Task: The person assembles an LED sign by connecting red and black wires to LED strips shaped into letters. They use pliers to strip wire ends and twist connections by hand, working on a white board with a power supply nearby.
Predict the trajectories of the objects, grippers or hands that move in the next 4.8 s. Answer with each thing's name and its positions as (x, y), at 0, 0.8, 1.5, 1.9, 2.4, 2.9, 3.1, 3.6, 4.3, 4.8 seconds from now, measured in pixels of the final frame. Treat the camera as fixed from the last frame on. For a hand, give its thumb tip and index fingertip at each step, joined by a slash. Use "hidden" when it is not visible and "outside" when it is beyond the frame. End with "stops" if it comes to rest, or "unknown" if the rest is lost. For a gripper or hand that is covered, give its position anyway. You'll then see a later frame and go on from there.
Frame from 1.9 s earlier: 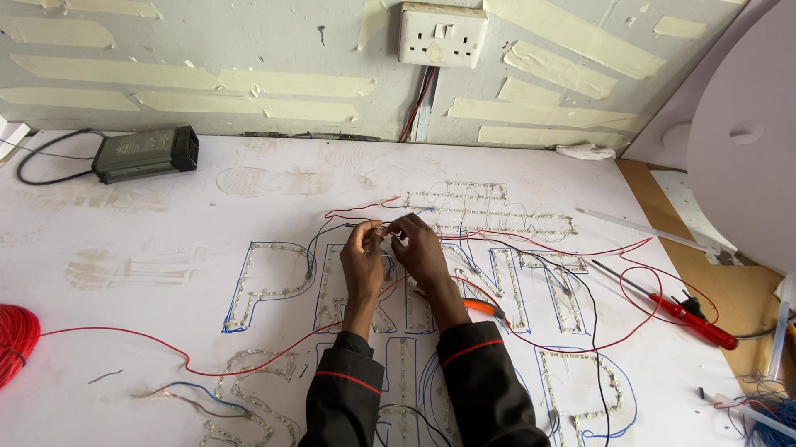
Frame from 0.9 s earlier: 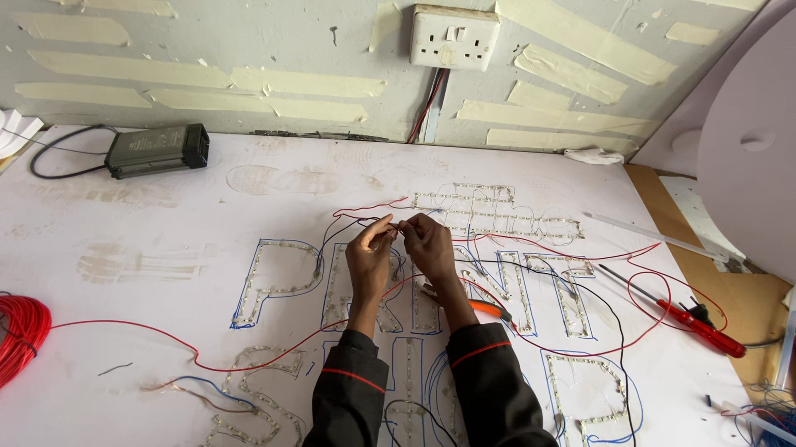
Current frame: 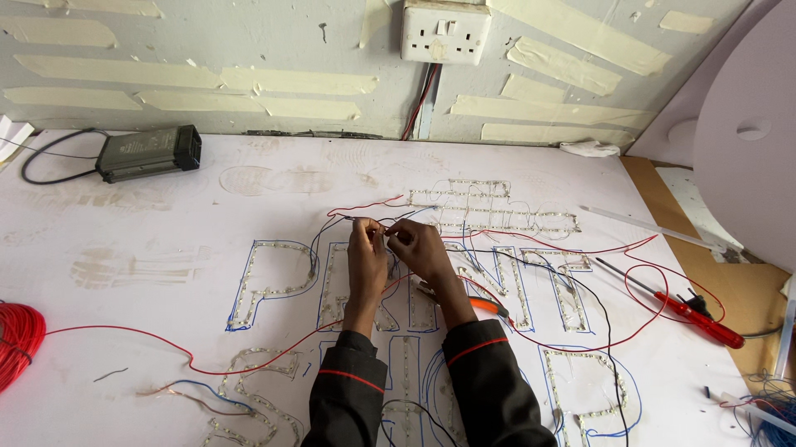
left hand: (378, 230)/(377, 229) (384, 228)/(379, 216) (395, 232)/(394, 216) (382, 228)/(377, 214) (382, 229)/(382, 217) (384, 230)/(381, 215) (388, 231)/(386, 214) (380, 228)/(374, 214) (386, 228)/(381, 217) (384, 229)/(381, 214)

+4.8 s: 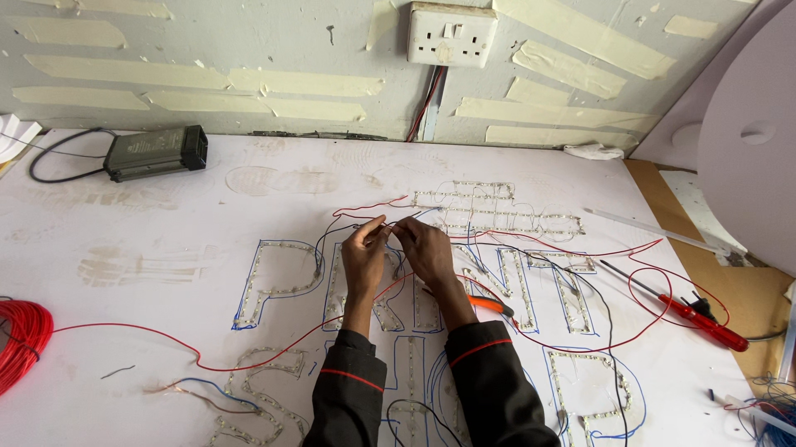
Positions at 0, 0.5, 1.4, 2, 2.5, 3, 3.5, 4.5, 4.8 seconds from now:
orange-handled pliers: (474, 302) (474, 302) (474, 302) (474, 302) (474, 302) (474, 302) (474, 302) (404, 304) (368, 296)
long black wire: (599, 292) (599, 292) (586, 284) (584, 282) stops
left hand: (388, 232)/(385, 217) (387, 231)/(383, 216) (391, 236)/(394, 218) (409, 252)/(406, 263) (375, 228)/(385, 223) (387, 218)/(393, 200) (381, 230)/(381, 228) (381, 228)/(368, 223) (377, 225)/(365, 219)
right hand: (395, 228)/(395, 232) (408, 222)/(404, 215) (399, 234)/(395, 233) (411, 227)/(414, 240) (439, 212)/(442, 216) (410, 231)/(409, 221) (402, 238)/(407, 237) (432, 277)/(443, 281) (413, 266)/(429, 285)

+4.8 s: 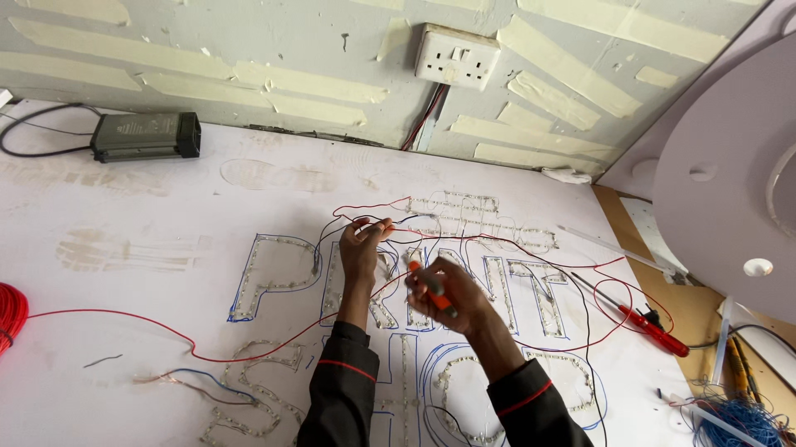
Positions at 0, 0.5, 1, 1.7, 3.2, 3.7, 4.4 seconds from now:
orange-handled pliers: (432, 287) (418, 285) (432, 258) (410, 270) (409, 240) (426, 259) (433, 294)
long red wire: (580, 349) (577, 350) (581, 350) (577, 350) (538, 314) (562, 330) (570, 331)
left hand: (382, 227)/(369, 220) (382, 222)/(378, 217) (387, 224)/(382, 220) (388, 219)/(383, 216) (359, 227)/(369, 214) (350, 220)/(361, 208) (365, 224)/(371, 234)
right hand: (423, 267)/(438, 286) (416, 266)/(394, 284) (422, 271)/(439, 277) (400, 273)/(399, 289) (411, 255)/(423, 250) (413, 256)/(428, 255) (407, 239)/(408, 240)

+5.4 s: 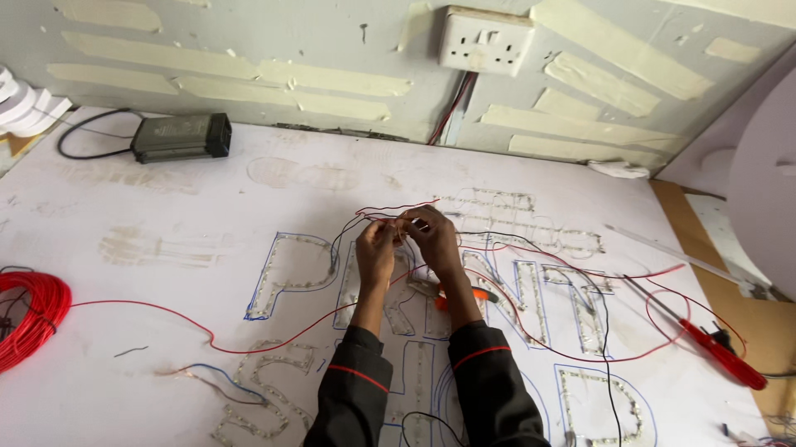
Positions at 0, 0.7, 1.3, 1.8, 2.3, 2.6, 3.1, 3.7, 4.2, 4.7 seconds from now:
left hand: (398, 222)/(400, 223) (404, 235)/(403, 216) (406, 232)/(406, 216) (410, 232)/(416, 211) (399, 231)/(401, 218) (400, 228)/(398, 221) (406, 229)/(408, 226) stops
right hand: (402, 222)/(404, 217) (405, 219)/(408, 219) (407, 218)/(410, 218) (411, 218)/(417, 220) (406, 244)/(407, 232) (404, 243)/(405, 227) (414, 219)/(412, 222) (411, 243)/(414, 225) (412, 230)/(413, 231) (415, 222)/(417, 223)

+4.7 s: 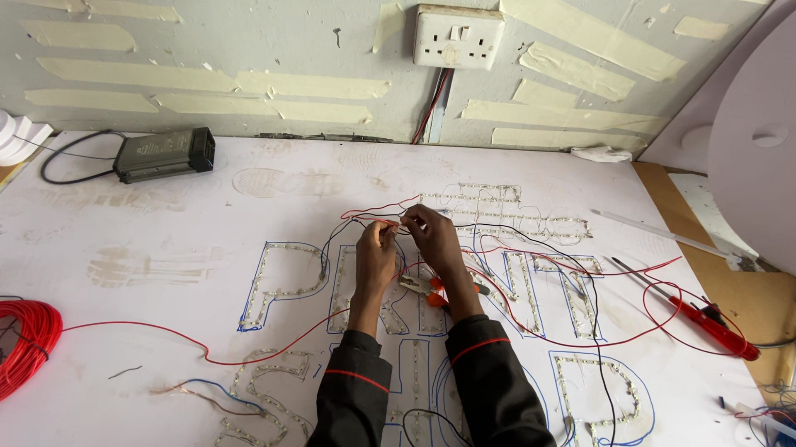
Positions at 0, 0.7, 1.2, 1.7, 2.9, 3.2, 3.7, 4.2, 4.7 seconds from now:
right hand: (401, 219)/(404, 221) (408, 221)/(413, 221) (401, 236)/(401, 228) (402, 228)/(398, 224) (401, 224)/(400, 228) (404, 225)/(400, 227) (407, 238)/(408, 229) (401, 237)/(401, 228) (405, 222)/(405, 225)

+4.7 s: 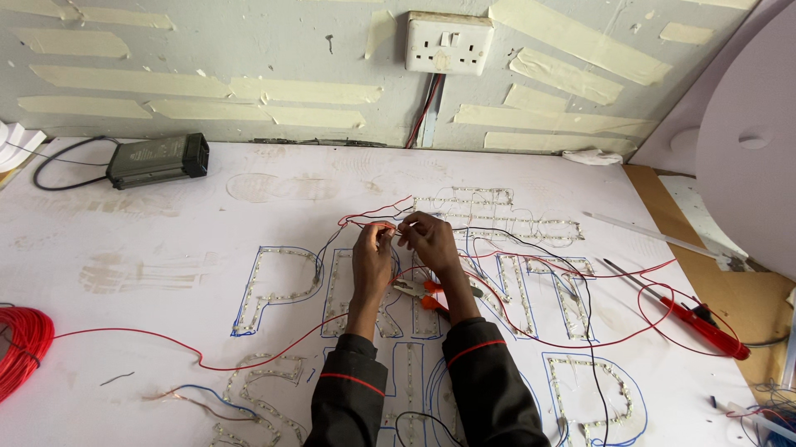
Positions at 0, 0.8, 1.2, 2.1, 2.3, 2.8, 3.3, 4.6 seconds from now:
right hand: (398, 227)/(398, 229) (393, 235)/(392, 229) (392, 234)/(388, 231) (389, 240)/(389, 233) (391, 234)/(387, 232) (397, 228)/(393, 233) (391, 234)/(388, 224) (392, 239)/(390, 233)

